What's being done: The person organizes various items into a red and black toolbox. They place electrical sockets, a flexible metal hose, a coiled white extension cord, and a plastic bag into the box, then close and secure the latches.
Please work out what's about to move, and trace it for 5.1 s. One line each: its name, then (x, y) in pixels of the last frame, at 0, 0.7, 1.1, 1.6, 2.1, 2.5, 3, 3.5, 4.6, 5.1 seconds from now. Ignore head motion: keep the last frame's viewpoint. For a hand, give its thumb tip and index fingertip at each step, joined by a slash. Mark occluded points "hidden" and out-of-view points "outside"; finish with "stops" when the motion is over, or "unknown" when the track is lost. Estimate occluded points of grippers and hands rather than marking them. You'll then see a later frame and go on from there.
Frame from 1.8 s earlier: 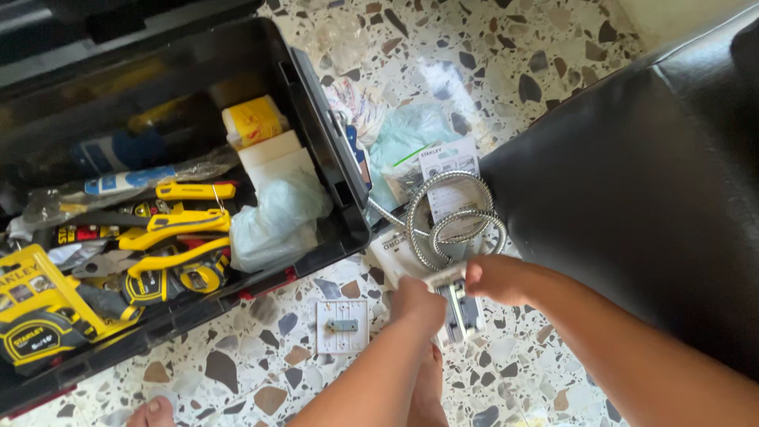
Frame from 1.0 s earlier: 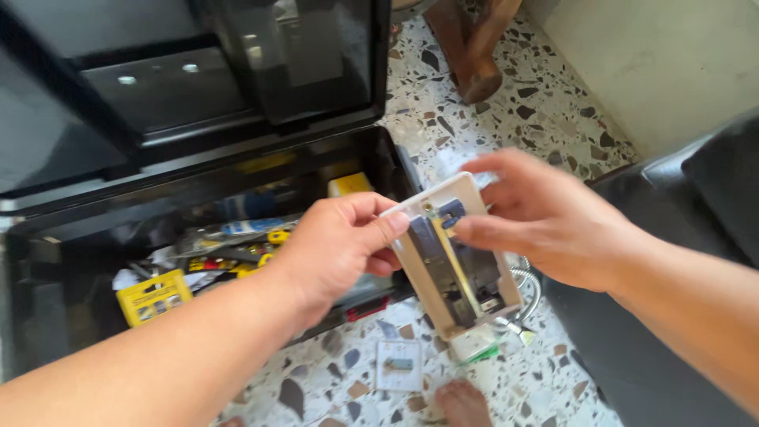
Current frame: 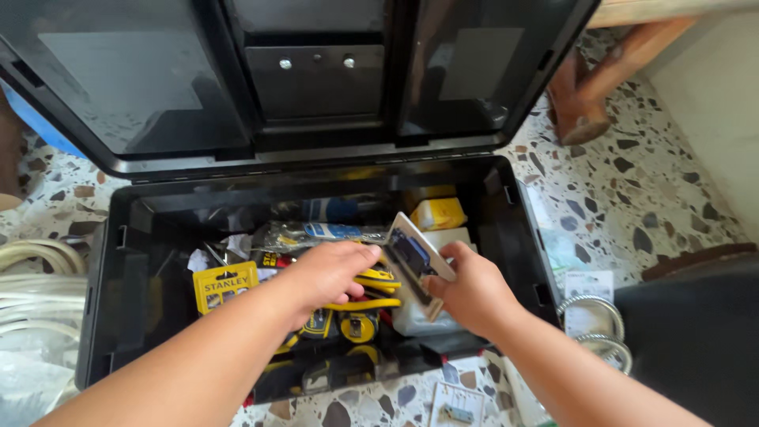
white double socket plate: (419, 263) (399, 246) (399, 246) (399, 246) (399, 246) (399, 246) (399, 246) (389, 239) (394, 252) (394, 252)
small white square switch plate: (458, 409) (458, 409) (461, 395) (465, 381) (601, 381) (452, 266) (385, 225) stops
left hand: (374, 252)/(378, 257) (387, 326)/(388, 298) (472, 413)/(475, 406) (446, 367)/(434, 365) (573, 381)/(563, 371) (430, 281)/(426, 274) (368, 252)/(380, 228) (366, 268)/(378, 247) (510, 325)/(516, 310) (502, 352)/(490, 335)
right hand: (423, 279)/(438, 263) (433, 314)/(425, 285) (526, 362)/(519, 349) (471, 394)/(478, 367) (591, 359)/(588, 350) (466, 267)/(470, 255) (405, 282)/(397, 238) (419, 255)/(396, 213) (572, 312)/(573, 275) (534, 371)/(527, 363)

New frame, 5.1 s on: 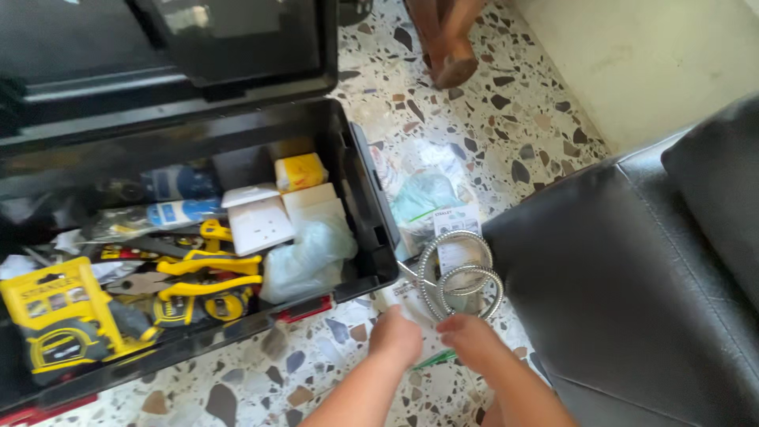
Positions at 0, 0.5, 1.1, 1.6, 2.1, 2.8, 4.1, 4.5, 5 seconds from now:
bagged Oxford double socket: (427, 337) (439, 336) (464, 346) (294, 243) (267, 227) (266, 222) (257, 224) stops
Stanley tape measure on yellow card: (459, 241) (459, 241) (459, 241) (459, 241) (459, 241) (459, 241) (466, 247) (502, 236) (428, 182)
left hand: (408, 324)/(399, 308) (432, 323)/(407, 316) (442, 323)/(424, 308) (280, 232)/(280, 216) (260, 243)/(244, 217) (254, 220)/(223, 198) (463, 253)/(445, 237) (515, 246)/(504, 240) (305, 148)/(304, 137)
right hand: (444, 338)/(440, 331) (446, 339)/(443, 332) (469, 306)/(467, 291) (325, 249)/(331, 210) (291, 267)/(295, 220) (295, 231)/(313, 196) (472, 268)/(487, 239) (511, 213)/(518, 228) (459, 163)/(450, 157)

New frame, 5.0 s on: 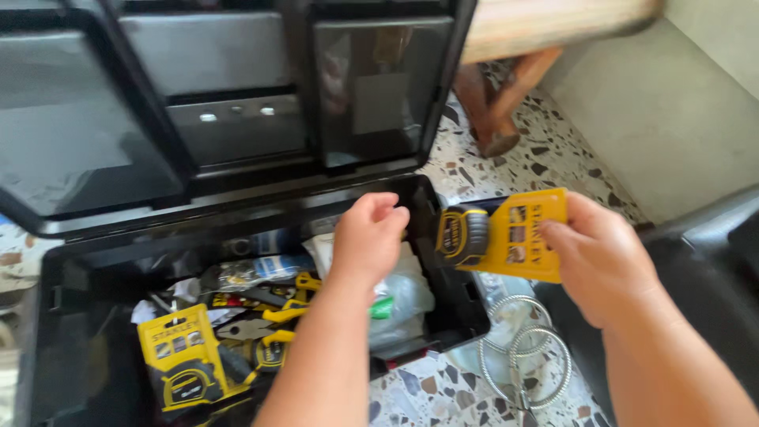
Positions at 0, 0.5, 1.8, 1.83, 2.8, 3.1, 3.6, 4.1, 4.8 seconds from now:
Stanley tape measure on yellow card: (503, 235) (310, 310) (271, 339) stops
single socket in green-striped bag: hidden hidden hidden hidden (502, 282) (548, 251) (476, 205) (382, 262) (402, 260)
left hand: (404, 210)/(397, 199) (284, 291)/(287, 281) (536, 238)/(527, 242) (537, 239)/(533, 248) (497, 288)/(467, 284) (539, 267)/(532, 261) (439, 210)/(430, 212) (363, 270)/(345, 245) (382, 243)/(367, 222)
right hand: (539, 222)/(527, 216) (349, 296)/(347, 279) (530, 254)/(518, 246) (532, 258)/(520, 247) (505, 305)/(508, 289) (548, 254)/(528, 258) (500, 205)/(488, 192) (410, 259)/(420, 229) (480, 225)/(475, 202)

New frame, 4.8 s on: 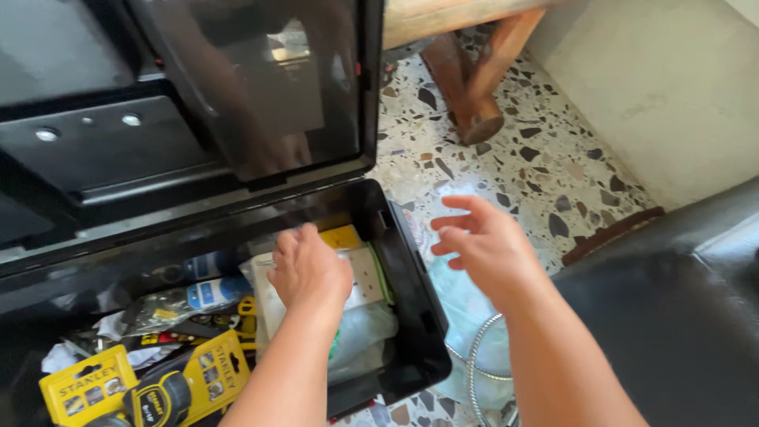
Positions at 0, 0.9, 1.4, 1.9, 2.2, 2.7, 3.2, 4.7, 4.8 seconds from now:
single socket in green-striped bag: (356, 279) (342, 294) stops
wrench on blue card: hidden (423, 293) (491, 220) (393, 228) (267, 283) (194, 306) (172, 313) stops
white single socket plate: hidden hidden hidden hidden hidden hidden hidden (454, 278) (469, 248)
left hand: (337, 257)/(319, 232) (436, 193)/(430, 208) (441, 189)/(438, 198) (400, 215)/(400, 209) (257, 269)/(262, 267) (186, 306)/(190, 304) (267, 260)/(247, 252) (449, 217)/(455, 228) (456, 214)/(459, 219)
right hand: (445, 235)/(441, 205) (420, 301)/(429, 296) (504, 235)/(500, 236) (427, 224)/(419, 219) (319, 288)/(324, 254) (254, 334)/(272, 277) (300, 294)/(299, 255) (475, 271)/(463, 259) (496, 247)/(487, 235)

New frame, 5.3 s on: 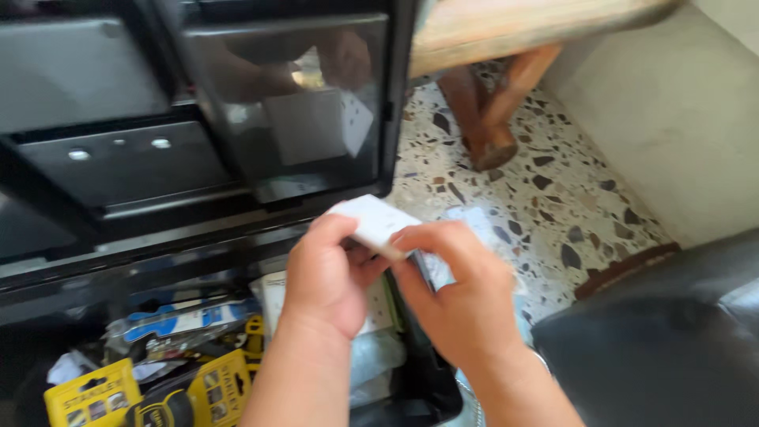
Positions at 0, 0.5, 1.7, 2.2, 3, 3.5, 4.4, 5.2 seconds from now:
white single socket plate: (376, 225) (327, 284) (372, 271) stops
red-handled pincers: hidden hidden hidden hidden (498, 301) (482, 288) hidden outside
left hand: (348, 220)/(359, 205) (314, 281)/(315, 265) (464, 273)/(464, 266) (472, 283)/(472, 288) (445, 248)/(455, 228) (456, 334)/(461, 312) unknown
right hand: (406, 262)/(406, 239) (399, 260)/(400, 241) (463, 272)/(458, 256) (414, 328)/(411, 321) (509, 282)/(491, 270) (545, 242)/(513, 218) unknown

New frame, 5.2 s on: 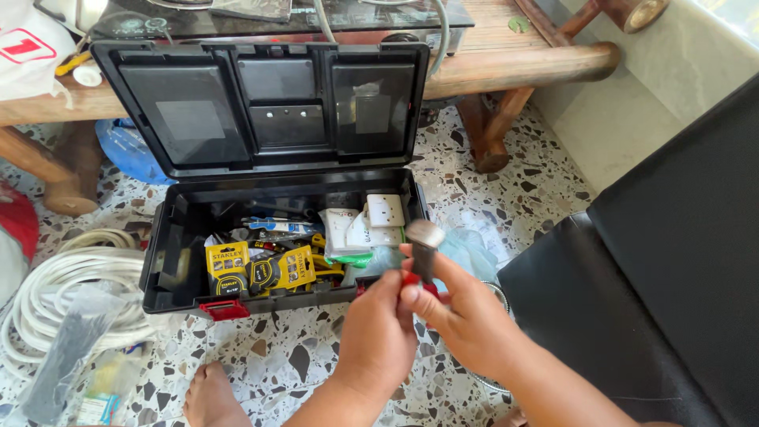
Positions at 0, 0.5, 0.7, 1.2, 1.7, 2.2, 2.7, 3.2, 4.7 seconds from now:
red-handled pincers: (420, 266) (414, 255) (424, 257) (417, 234) (415, 245) (413, 268) (327, 235) (290, 232) (291, 228)
left hand: (409, 290)/(412, 277) (392, 284)/(391, 266) (416, 285)/(420, 267) (428, 283)/(430, 264) (399, 281)/(403, 246) (400, 268)/(418, 261) (323, 232)/(325, 229) (278, 219)/(285, 226) (443, 239)/(436, 238)
right hand: (412, 290)/(404, 258) (446, 305)/(442, 285) (436, 300)/(426, 281) (428, 268)/(417, 248) (425, 268)/(410, 247) (410, 295)/(416, 275) (331, 248)/(343, 230) (329, 240)/(333, 216) (451, 260)/(456, 233)

